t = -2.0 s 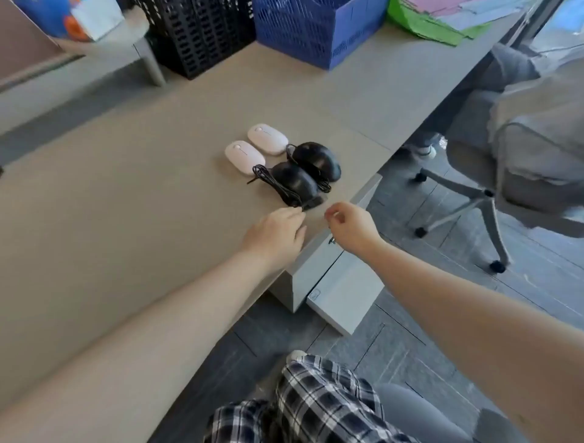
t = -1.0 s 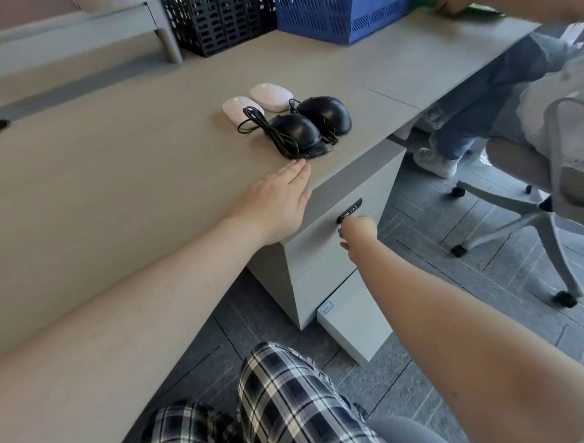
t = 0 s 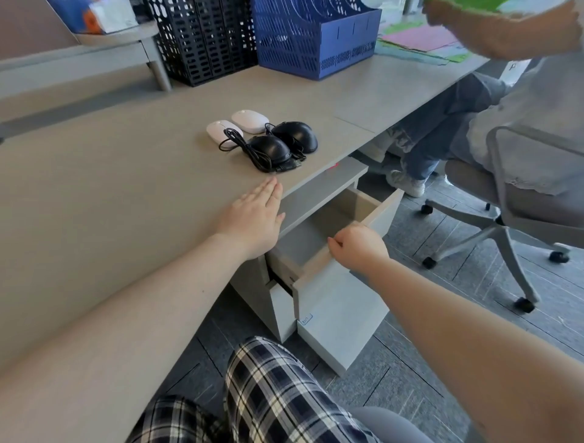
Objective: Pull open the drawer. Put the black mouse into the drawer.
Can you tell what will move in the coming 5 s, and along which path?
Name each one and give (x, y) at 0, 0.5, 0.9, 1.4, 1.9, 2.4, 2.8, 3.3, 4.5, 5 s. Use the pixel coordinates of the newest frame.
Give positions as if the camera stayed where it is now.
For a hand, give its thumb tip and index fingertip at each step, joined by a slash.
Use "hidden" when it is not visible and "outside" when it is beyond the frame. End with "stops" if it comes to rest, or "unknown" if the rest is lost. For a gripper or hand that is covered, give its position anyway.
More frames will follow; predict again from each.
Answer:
light wooden drawer: (327, 245) (359, 274) (370, 282) (379, 290) stops
black wired mouse: (268, 151) (268, 151) (268, 151) (268, 151) (282, 155) (280, 156) (337, 186) (350, 262) (328, 272) (325, 266)
black wired mouse: (295, 138) (295, 138) (295, 138) (295, 138) (294, 130) (303, 138) (360, 165) (369, 224) (359, 246) (359, 246)
left hand: (281, 208)/(276, 176) (284, 210)/(278, 180) (287, 203)/(282, 181) (297, 180)/(274, 153) (289, 166)/(290, 155) (267, 170)/(279, 147) (323, 205)/(336, 173) (336, 270)/(356, 244) (334, 251)/(337, 245) (293, 152)/(289, 153)
right hand: (334, 235)/(348, 254) (404, 283)/(415, 300) (420, 281)/(432, 302) (348, 190)/(357, 208) (297, 139)/(300, 112) (301, 147)/(305, 120) (355, 176)/(357, 146) (372, 235)/(370, 209) (357, 230)/(357, 224) (309, 149)/(310, 158)

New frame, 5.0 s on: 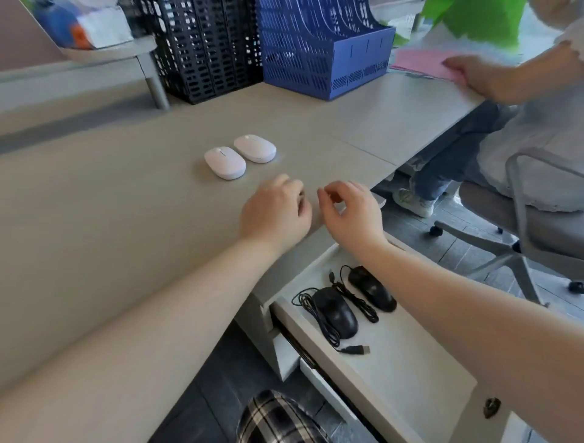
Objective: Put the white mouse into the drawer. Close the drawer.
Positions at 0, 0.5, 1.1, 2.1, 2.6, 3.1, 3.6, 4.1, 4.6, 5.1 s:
light wooden drawer: (401, 352) (401, 352) (401, 352) (401, 352) (401, 352) (401, 352) (401, 352) (375, 323) (341, 291) (325, 287)
white wireless mouse: (224, 163) (227, 161) (257, 187) (406, 347) (401, 352) (403, 355) (404, 366) (404, 366) (404, 366) hidden
white wireless mouse: (255, 148) (252, 147) (281, 173) (421, 319) (414, 335) (418, 337) (430, 347) (430, 347) (430, 347) hidden
left hand: (304, 194)/(299, 193) (254, 170)/(216, 141) (281, 196)/(253, 180) (425, 363)/(390, 323) (440, 379)/(386, 329) (434, 383)/(378, 328) (399, 280)/(384, 267) (361, 214)/(339, 186) (339, 198)/(320, 178) (341, 196)/(327, 171)
right hand: (322, 190)/(323, 198) (256, 155)/(273, 134) (283, 182)/(287, 159) (423, 329)/(413, 294) (421, 363)/(401, 305) (419, 360)/(407, 307) (500, 320)/(506, 289) (482, 307)/(505, 291) (403, 264)/(385, 273) (360, 249)/(351, 237)

